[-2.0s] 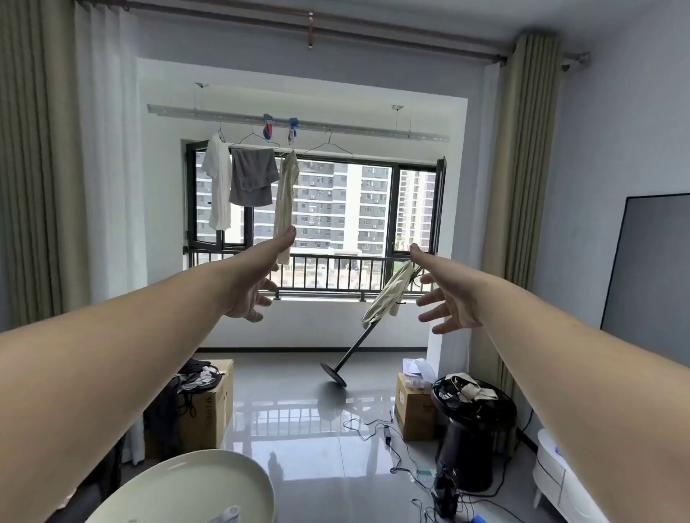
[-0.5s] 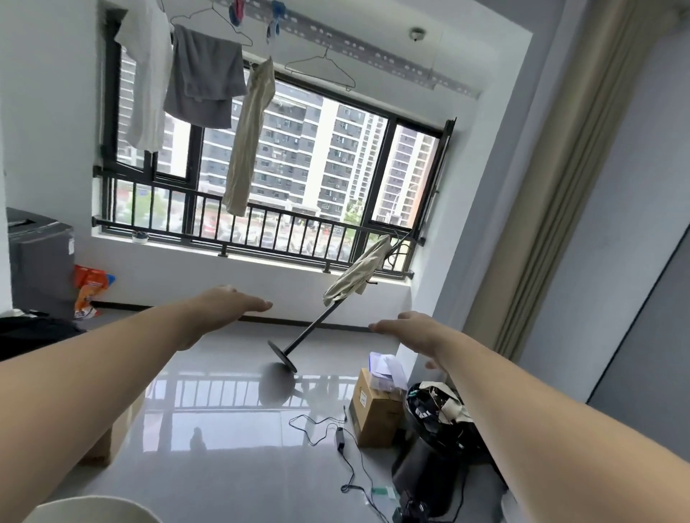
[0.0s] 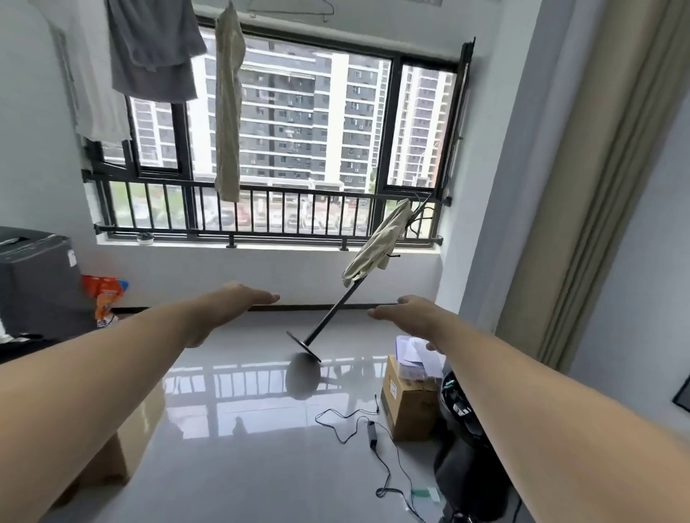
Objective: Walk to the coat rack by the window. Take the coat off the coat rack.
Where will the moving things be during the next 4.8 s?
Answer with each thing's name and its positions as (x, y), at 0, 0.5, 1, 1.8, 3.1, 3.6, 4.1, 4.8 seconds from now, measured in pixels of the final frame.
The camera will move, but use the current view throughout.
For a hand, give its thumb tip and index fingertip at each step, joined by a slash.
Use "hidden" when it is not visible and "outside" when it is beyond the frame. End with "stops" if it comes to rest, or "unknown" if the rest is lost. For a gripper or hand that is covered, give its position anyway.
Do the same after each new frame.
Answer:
left hand: (281, 292)/(260, 290) (315, 261)/(300, 264) (304, 255)/(291, 260) (274, 232)/(269, 239) (323, 223)/(318, 227) (333, 210)/(331, 215) (356, 212)/(353, 218) (392, 208)/(388, 211)
right hand: (368, 307)/(392, 303) (386, 273)/(406, 270) (361, 261)/(380, 257) (313, 244)/(331, 244) (342, 227)/(356, 232) (349, 216)/(364, 220) (371, 216)/(384, 223) (401, 213)/(411, 222)

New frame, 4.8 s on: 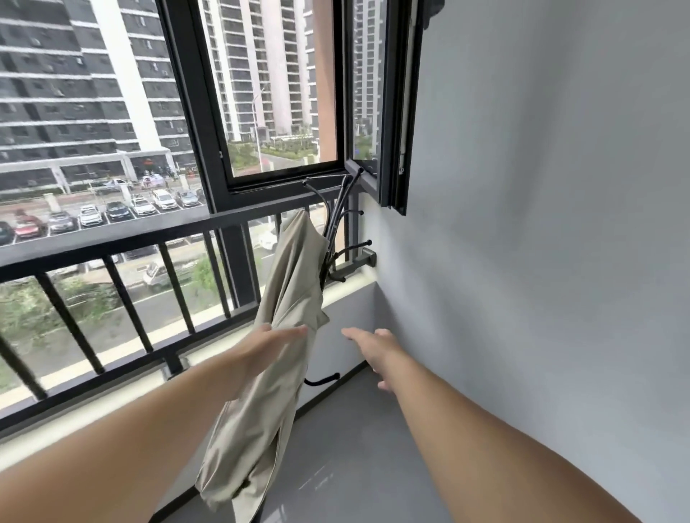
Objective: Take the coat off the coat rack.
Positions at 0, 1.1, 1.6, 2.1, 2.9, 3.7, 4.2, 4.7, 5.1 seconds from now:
left hand: (306, 327)/(289, 331) (281, 262)/(266, 268) (302, 245)/(282, 250) (310, 243)/(296, 254) (291, 227)/(270, 226) (259, 198)/(245, 190) (244, 183)/(239, 179) (208, 167)/(202, 162) (102, 139)/(95, 130)
right hand: (345, 328)/(376, 330) (309, 259)/(327, 271) (326, 242)/(334, 253) (330, 257)/(325, 256) (307, 254)/(303, 249) (277, 248)/(274, 242) (267, 245)/(262, 236) (242, 244)/(228, 236) (155, 249)/(136, 248)

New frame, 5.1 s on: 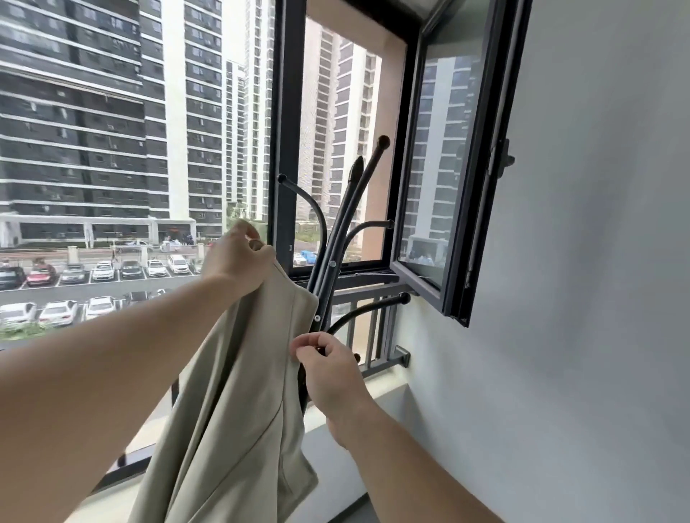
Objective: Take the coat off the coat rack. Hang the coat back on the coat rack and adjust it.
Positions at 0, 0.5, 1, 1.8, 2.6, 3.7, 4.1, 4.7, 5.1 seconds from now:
beige coat: (239, 394) (239, 394) (239, 394) (239, 394) (239, 394) (239, 394) outside hidden hidden
left hand: (261, 247)/(255, 239) (51, 196)/(48, 183) outside unknown
right hand: (300, 354)/(284, 352) (255, 380)/(246, 393) outside/(64, 413) unknown

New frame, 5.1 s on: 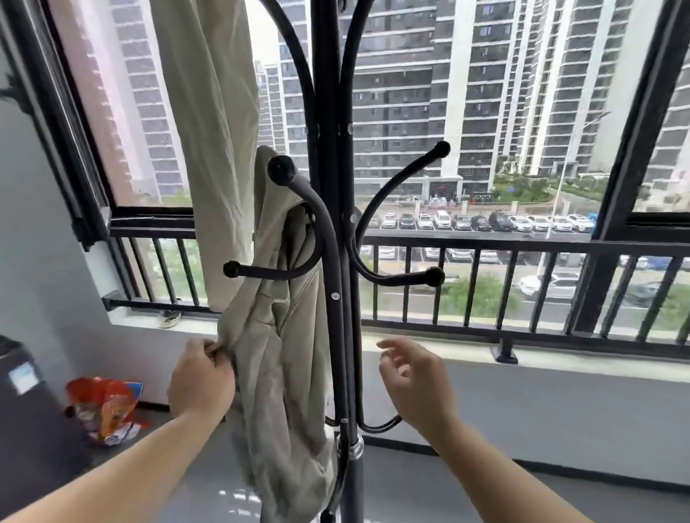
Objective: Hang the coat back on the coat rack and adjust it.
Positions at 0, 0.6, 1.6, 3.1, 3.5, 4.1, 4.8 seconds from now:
black metal coat rack: (340, 297) (340, 297) (340, 297) (340, 297) (340, 297) (340, 297) (343, 282)
beige coat: (280, 345) (280, 352) (335, 302) (385, 285) (346, 303) (300, 315) (306, 310)
left hand: (220, 351)/(214, 351) (206, 349)/(200, 354) (284, 356)/(267, 334) (330, 355)/(330, 359) unknown
right hand: (386, 357)/(377, 347) (303, 410)/(303, 390) (294, 349)/(281, 338) (333, 316)/(344, 315) (302, 338)/(329, 336) (299, 362)/(308, 337) (318, 316)/(334, 295)

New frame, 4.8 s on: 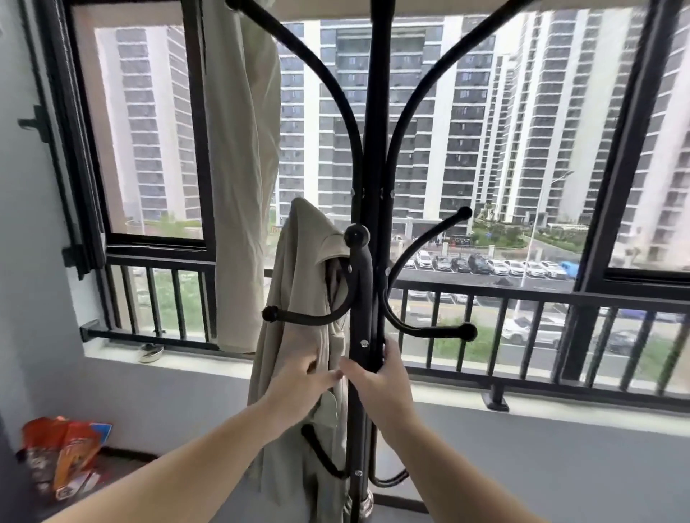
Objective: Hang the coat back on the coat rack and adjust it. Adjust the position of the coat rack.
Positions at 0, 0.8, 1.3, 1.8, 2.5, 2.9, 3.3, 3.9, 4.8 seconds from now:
black metal coat rack: (365, 329) (385, 314) (413, 318) (422, 341) (456, 353) (491, 358) (534, 366) (591, 375) (663, 356)
beige coat: (302, 350) (310, 331) (345, 325) (363, 345) (418, 367) (468, 378) (576, 402) outside outside
left hand: (345, 369)/(324, 350) (410, 328)/(387, 304) (437, 326)/(427, 310) (456, 324)/(450, 307) (504, 326)/(499, 317) (557, 326)/(542, 325) (610, 348)/(582, 346) (677, 373)/(652, 361) outside

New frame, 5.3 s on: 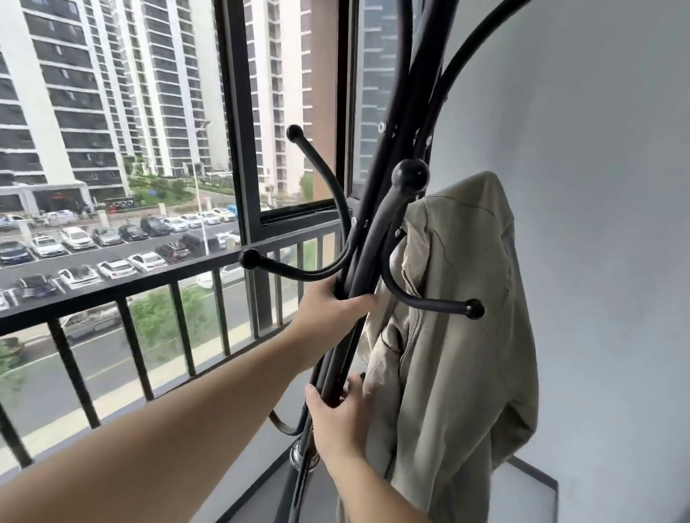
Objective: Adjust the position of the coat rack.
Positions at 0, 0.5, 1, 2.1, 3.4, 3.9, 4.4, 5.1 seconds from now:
black metal coat rack: (354, 302) (371, 283) (393, 270) (447, 231) (533, 212) (556, 218) (578, 227) (590, 234)
beige coat: (455, 350) (458, 325) (468, 305) (511, 255) (570, 230) (596, 227) (618, 231) (630, 240)
left hand: (375, 302)/(368, 296) (403, 283)/(389, 281) (413, 282)/(412, 281) (464, 241)/(461, 242) (540, 209)/(538, 209) (566, 213)/(563, 215) (588, 220)/(582, 226) (609, 226)/(605, 226)
right hand: (309, 387)/(328, 386) (324, 371)/(332, 370) (348, 348)/(354, 350) (414, 303)/(426, 314) (505, 254)/(511, 265) (528, 257)/(534, 265) (548, 262)/(554, 272) (561, 265)/(577, 265)

